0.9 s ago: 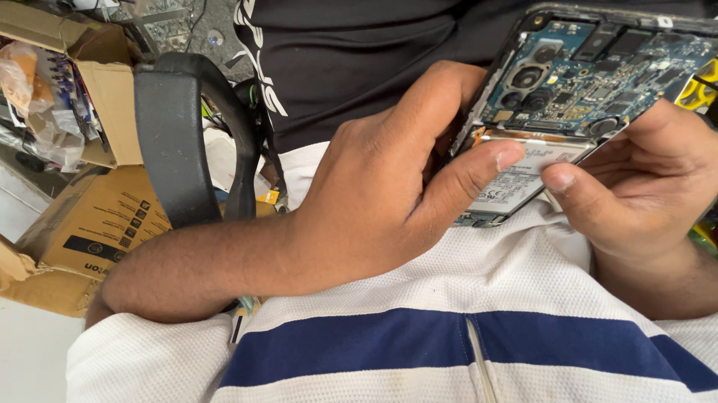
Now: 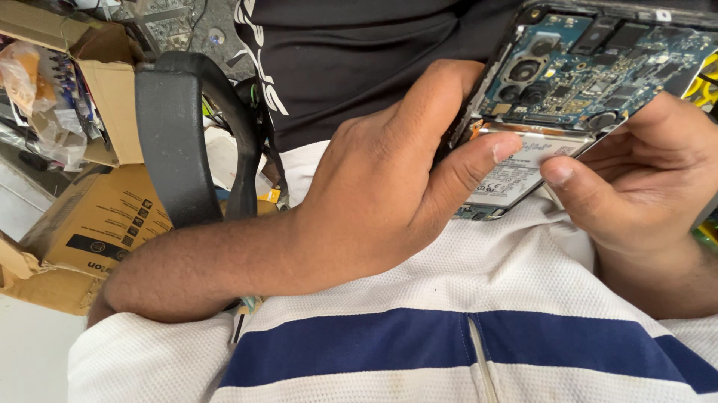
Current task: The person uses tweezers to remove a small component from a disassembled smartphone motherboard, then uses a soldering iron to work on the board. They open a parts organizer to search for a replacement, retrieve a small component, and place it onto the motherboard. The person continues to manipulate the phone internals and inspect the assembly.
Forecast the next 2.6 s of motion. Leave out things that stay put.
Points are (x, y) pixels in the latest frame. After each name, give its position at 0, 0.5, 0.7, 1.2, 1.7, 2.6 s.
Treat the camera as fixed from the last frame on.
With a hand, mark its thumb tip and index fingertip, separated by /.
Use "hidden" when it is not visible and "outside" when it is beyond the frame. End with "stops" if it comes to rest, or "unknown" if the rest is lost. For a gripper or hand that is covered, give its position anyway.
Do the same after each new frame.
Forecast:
right hand: (552, 157)/(574, 89) (548, 153)/(570, 89) (550, 154)/(569, 89) (544, 150)/(559, 97) (545, 153)/(564, 95) (547, 157)/(569, 93)

